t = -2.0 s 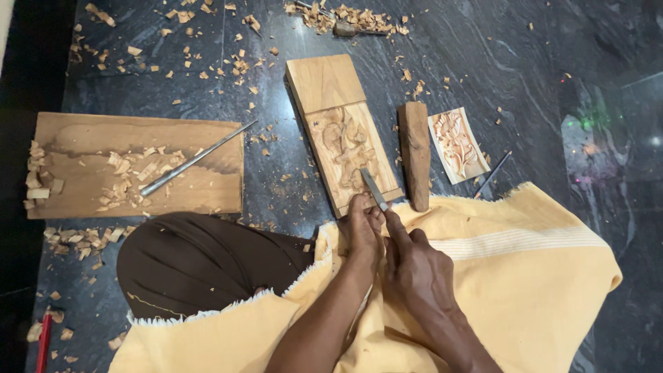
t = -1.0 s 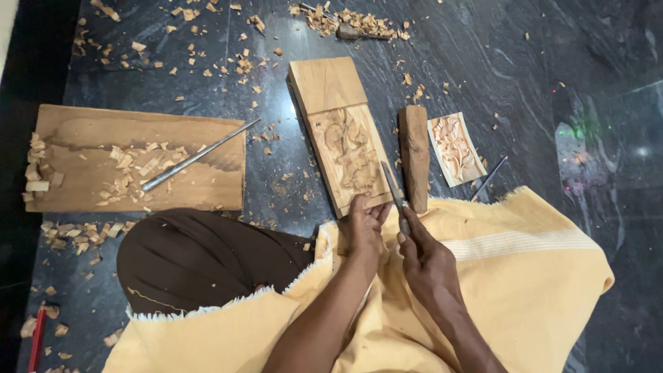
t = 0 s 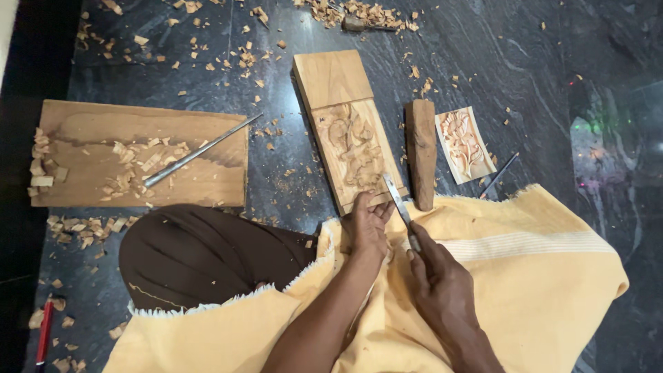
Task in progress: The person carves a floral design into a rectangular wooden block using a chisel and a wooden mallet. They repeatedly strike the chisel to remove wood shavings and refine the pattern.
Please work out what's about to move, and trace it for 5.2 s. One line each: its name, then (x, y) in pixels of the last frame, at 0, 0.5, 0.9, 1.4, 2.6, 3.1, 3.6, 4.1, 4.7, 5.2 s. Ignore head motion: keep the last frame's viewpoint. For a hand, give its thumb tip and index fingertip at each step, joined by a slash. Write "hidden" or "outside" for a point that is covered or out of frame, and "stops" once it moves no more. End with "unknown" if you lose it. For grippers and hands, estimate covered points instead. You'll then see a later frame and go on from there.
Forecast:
carved wooden block: (348, 131) (348, 126) (348, 127) (342, 130) (343, 130) (341, 127) (336, 127) (328, 135) (309, 148) (322, 137)
flat steel chisel: (403, 211) (390, 206) (389, 205) (396, 207) (379, 212) (376, 211) (370, 210) (360, 210) (338, 208) (326, 191)
left hand: (369, 191)/(371, 195) (367, 194)/(372, 195) (367, 194)/(370, 195) (354, 201)/(357, 199) (353, 198)/(357, 195) (352, 196)/(355, 194) (349, 196)/(354, 197) (327, 202)/(333, 203) (258, 180)/(250, 167) (260, 156)/(258, 162)
right hand: (413, 254)/(418, 223) (403, 249)/(401, 215) (402, 244)/(400, 212) (409, 245)/(409, 215) (399, 247)/(393, 218) (393, 248)/(388, 218) (386, 247)/(381, 217) (386, 243)/(375, 212) (360, 260)/(362, 221) (349, 231)/(343, 203)

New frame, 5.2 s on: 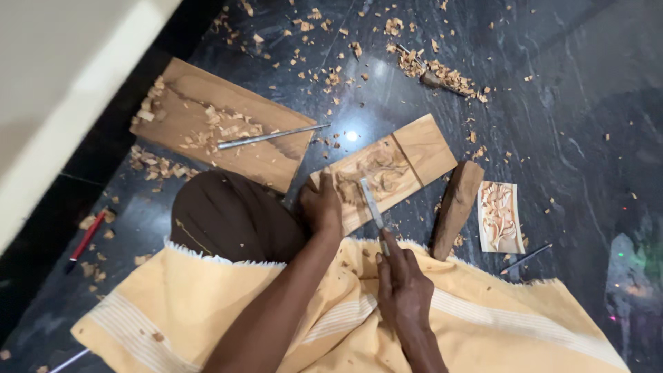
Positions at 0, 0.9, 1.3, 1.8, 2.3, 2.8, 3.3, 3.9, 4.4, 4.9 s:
carved wooden block: (383, 172) (389, 162) (390, 166) (380, 154) (383, 154) (384, 154) (384, 156) (383, 157) stops
flat steel chisel: (376, 216) (368, 212) (362, 211) (351, 206) (361, 211) (360, 210) (360, 211) (364, 214) (363, 210) (358, 213)
left hand: (327, 169)/(321, 175) (327, 147)/(315, 160) (330, 145)/(314, 156) (319, 150)/(307, 165) (322, 149)/(310, 169) (322, 147)/(309, 164) (321, 147)/(309, 163) (319, 145)/(308, 162) (321, 145)/(310, 160) (317, 144)/(306, 156)
right hand: (383, 258)/(387, 230) (368, 254)/(375, 223) (358, 251)/(370, 220) (339, 247)/(359, 213) (359, 254)/(367, 222) stops

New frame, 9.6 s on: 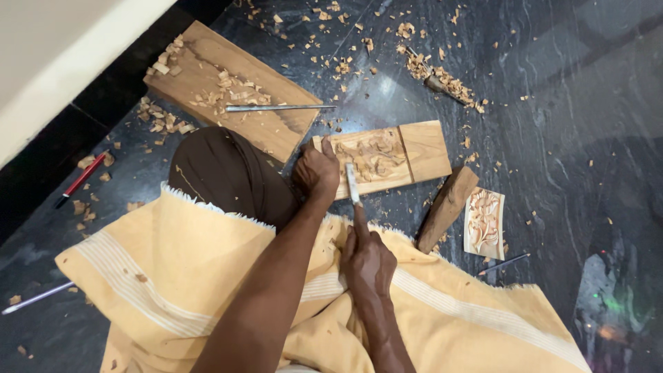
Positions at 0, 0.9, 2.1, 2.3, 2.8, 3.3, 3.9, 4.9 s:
carved wooden block: (382, 160) (383, 159) (380, 155) (381, 155) (373, 148) (385, 166) (386, 168) (391, 172)
flat steel chisel: (355, 198) (357, 191) (353, 189) (351, 190) (348, 187) (392, 207) (367, 191) (363, 188)
left hand: (326, 139)/(314, 154) (329, 138)/(315, 158) (328, 139)/(320, 159) (326, 140)/(314, 151) (325, 144)/(315, 147) (341, 133)/(324, 135) (334, 132)/(320, 133) (336, 132)/(323, 123)
right hand: (352, 232)/(360, 204) (356, 219)/(360, 195) (351, 223)/(358, 194) (347, 226)/(358, 197) (336, 223)/(352, 193) (388, 245)/(400, 219) (369, 225)/(373, 197) (367, 223)/(370, 195)

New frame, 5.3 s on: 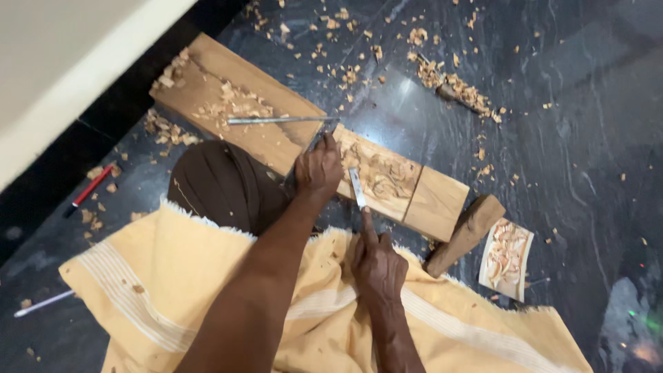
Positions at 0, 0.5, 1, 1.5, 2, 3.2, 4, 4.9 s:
right hand: (362, 238)/(368, 209) (364, 236)/(370, 208) (364, 241)/(370, 210) (363, 241)/(368, 210) (362, 242)/(368, 212) (362, 234)/(366, 205) (353, 237)/(362, 206) (347, 237)/(357, 204)

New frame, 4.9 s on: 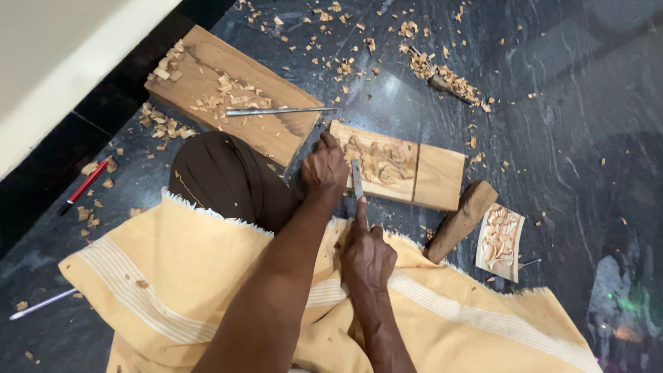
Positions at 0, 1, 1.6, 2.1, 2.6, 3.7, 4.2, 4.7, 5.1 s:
carved wooden block: (394, 168) (393, 162) (391, 164) (392, 154) (392, 153) (394, 152) (394, 153) (395, 153) (399, 176)
flat steel chisel: (358, 193) (362, 191) (360, 191) (358, 184) (364, 184) (361, 183) (361, 176) (364, 183) (467, 232)
left hand: (332, 149)/(321, 132) (336, 142)/(322, 131) (332, 144)/(319, 132) (334, 138)/(319, 131) (335, 144)/(322, 118) (344, 150)/(326, 120) (341, 152)/(325, 123) (343, 150)/(324, 121) (340, 148)/(334, 121)
right hand: (354, 231)/(365, 199) (343, 238)/(364, 198) (357, 224)/(364, 197) (344, 223)/(362, 189) (364, 216)/(369, 189) (354, 221)/(368, 189) (350, 216)/(367, 184) (362, 214)/(367, 188) (451, 258)/(468, 244)

